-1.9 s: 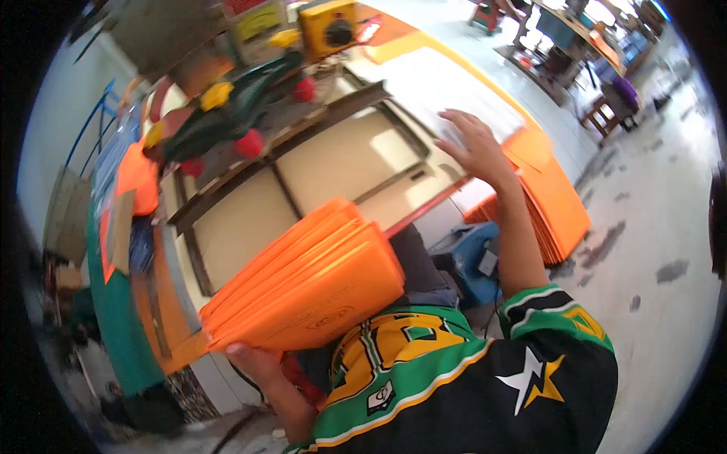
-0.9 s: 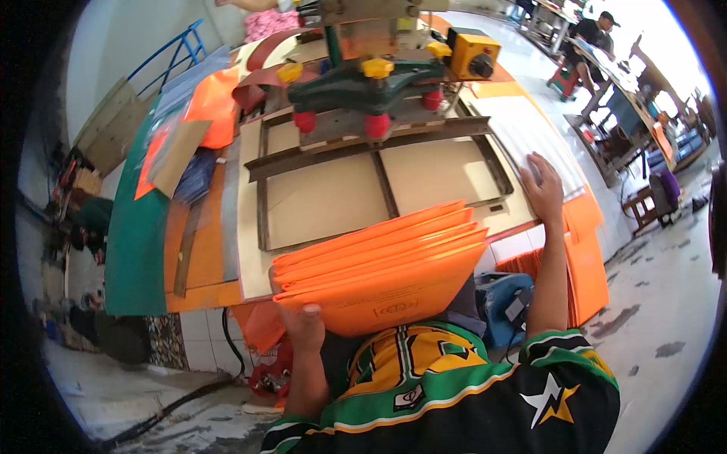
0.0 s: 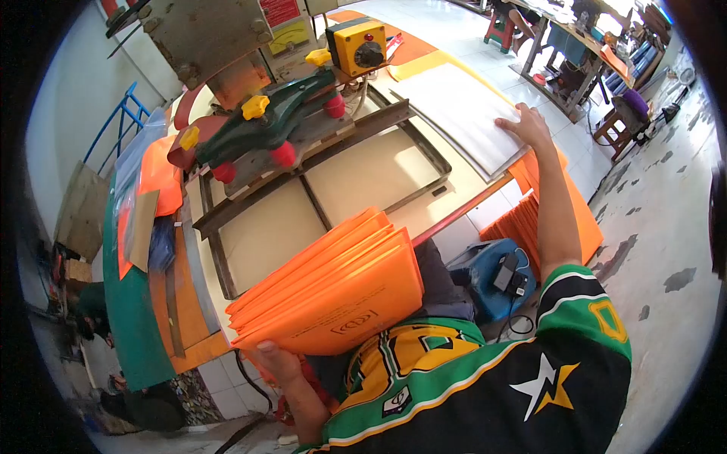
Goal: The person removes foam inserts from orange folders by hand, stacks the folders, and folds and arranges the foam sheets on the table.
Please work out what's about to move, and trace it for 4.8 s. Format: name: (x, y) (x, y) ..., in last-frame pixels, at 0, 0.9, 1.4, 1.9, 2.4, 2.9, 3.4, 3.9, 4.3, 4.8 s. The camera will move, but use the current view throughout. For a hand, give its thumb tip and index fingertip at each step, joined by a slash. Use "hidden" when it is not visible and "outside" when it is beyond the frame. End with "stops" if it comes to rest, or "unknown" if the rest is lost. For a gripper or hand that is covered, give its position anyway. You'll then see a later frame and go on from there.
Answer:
stack of orange folders: (335, 289) (335, 296) (362, 352) (369, 356) (365, 355) (370, 360) (372, 363) stops
white ribbed foam sheet: (463, 117) (498, 77) (497, 122) (444, 214) (436, 211) (436, 212) (438, 208) (438, 207) (410, 204) (384, 202)
left hand: (261, 352)/(245, 315) (266, 361)/(243, 321) (307, 402)/(278, 358) (298, 381)/(287, 366) (297, 378)/(285, 363) (301, 393)/(288, 373) (308, 399)/(291, 382) (326, 414)/(298, 389) (324, 413)/(297, 386) (324, 410)/(296, 382)
right hand: (497, 123)/(520, 108) (565, 87)/(561, 88) (573, 138)/(561, 134) (526, 183)/(512, 165) (520, 183)/(510, 171) (527, 180)/(515, 167) (536, 176)/(523, 166) (545, 171)/(528, 164) (517, 190)/(492, 177) (459, 250)/(438, 214)

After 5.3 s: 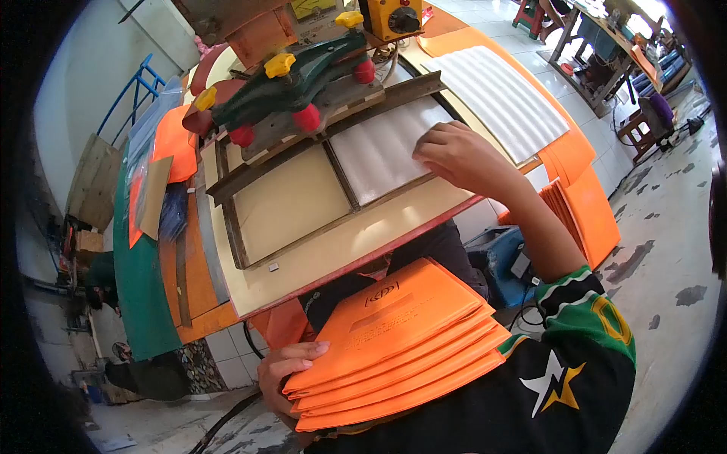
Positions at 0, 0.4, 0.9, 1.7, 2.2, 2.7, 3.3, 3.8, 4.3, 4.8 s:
stack of orange folders: (393, 344) (396, 342) (396, 343) (396, 342) (395, 343) (395, 342) (396, 342) (392, 340) (379, 330) (364, 284)
left hand: (330, 395)/(305, 361) (334, 388)/(306, 359) (335, 388)/(305, 360) (335, 387)/(307, 359) (333, 386)/(306, 360) (333, 392)/(307, 361) (334, 391)/(308, 360) (319, 377)/(301, 354) (297, 361)/(286, 333) (323, 335)/(307, 309)
right hand: (432, 165)/(423, 157) (422, 176)/(412, 165) (420, 180)/(411, 170) (423, 178)/(418, 170) (422, 181)/(417, 173) (424, 182)/(418, 176) (439, 168)/(427, 170) (441, 152)/(428, 153) (512, 122)/(512, 111) (532, 117)/(550, 103)

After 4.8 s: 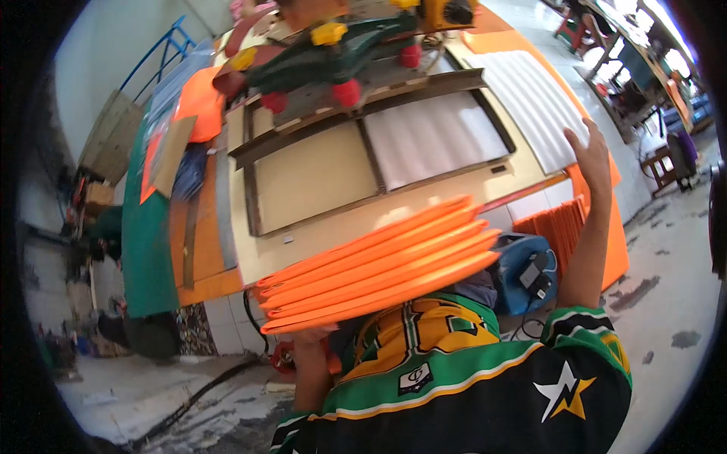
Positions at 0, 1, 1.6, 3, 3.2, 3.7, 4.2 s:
stack of orange folders: (378, 269) (414, 249) (264, 251) (151, 264) stops
left hand: (329, 315)/(316, 286) (357, 314)/(339, 281) (263, 325)/(249, 292) (136, 296)/(144, 290) (134, 300)/(140, 294) (135, 303)/(138, 296) (137, 297)/(136, 290)
right hand: (567, 131)/(586, 120) (539, 120)/(544, 115) stops

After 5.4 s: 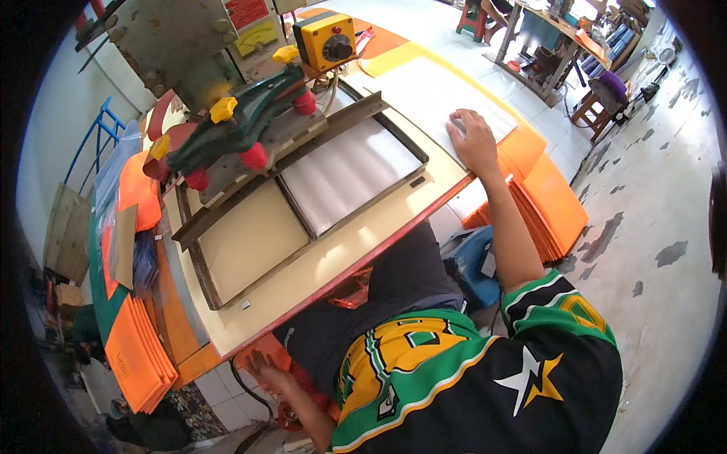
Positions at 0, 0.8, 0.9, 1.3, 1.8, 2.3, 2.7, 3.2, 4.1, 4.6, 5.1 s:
left hand: (254, 358)/(247, 358) (293, 304)/(282, 296) (293, 305)/(281, 293) (291, 305)/(279, 295) (290, 310)/(283, 300) (289, 306)/(279, 297) (289, 307)/(278, 297) (287, 311)/(279, 299) (369, 335)/(361, 305) (347, 272)/(325, 242) (321, 296)/(313, 262)
right hand: (452, 126)/(457, 118) (454, 126)/(459, 120) (455, 126)/(460, 120) (455, 125)/(459, 119) (454, 125)/(458, 119) (454, 125)/(457, 119) (447, 116)/(448, 113) (350, 184)/(365, 185) (447, 160)/(442, 161) (442, 177)/(428, 170) (448, 184)/(428, 181)

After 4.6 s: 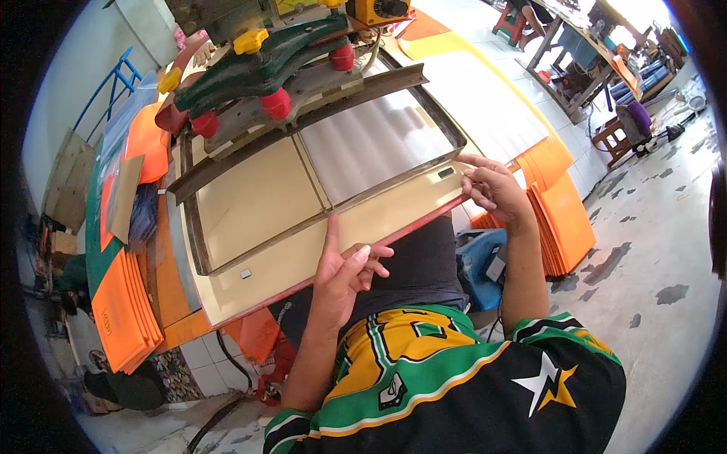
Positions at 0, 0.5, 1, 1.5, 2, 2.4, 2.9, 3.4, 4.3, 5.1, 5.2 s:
white ribbed foam sheet: (374, 143) (374, 155) (370, 209) (379, 241) (395, 236) (441, 274) (418, 250) (287, 224) (110, 318) (114, 314) (115, 312)
left hand: (361, 253)/(339, 217) (329, 275)/(324, 236) (307, 317)/(322, 308) (338, 306)/(359, 305) (388, 319)/(403, 318) (351, 335)/(369, 330) (335, 396)/(359, 351) (291, 353)/(276, 323) (106, 365)/(110, 356) (115, 356)/(126, 357) (117, 355)/(129, 357)
right hand: (472, 170)/(458, 159) (478, 178)/(458, 171) (449, 232)/(461, 246) (470, 250)/(466, 256) (486, 213)/(474, 205) (513, 199)/(503, 205) (531, 170)/(519, 179) (494, 170)/(469, 176) (461, 183)/(454, 186) (488, 74)/(489, 68) (479, 80)/(482, 73)

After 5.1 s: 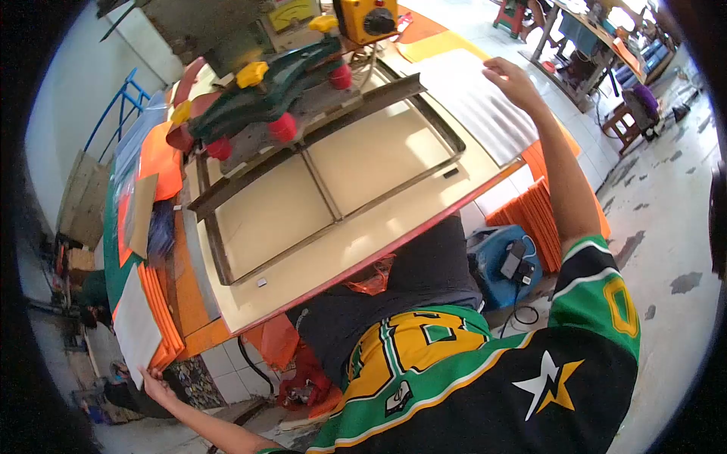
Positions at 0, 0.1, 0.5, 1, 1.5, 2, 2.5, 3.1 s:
left hand: (137, 366)/(148, 366) (140, 365)/(151, 366) (159, 386)/(175, 380) (282, 305)/(289, 305) (349, 276)/(333, 264) stops
right hand: (486, 72)/(487, 66) (478, 79)/(480, 71) (477, 86)/(479, 79) (478, 86)/(480, 80) stops

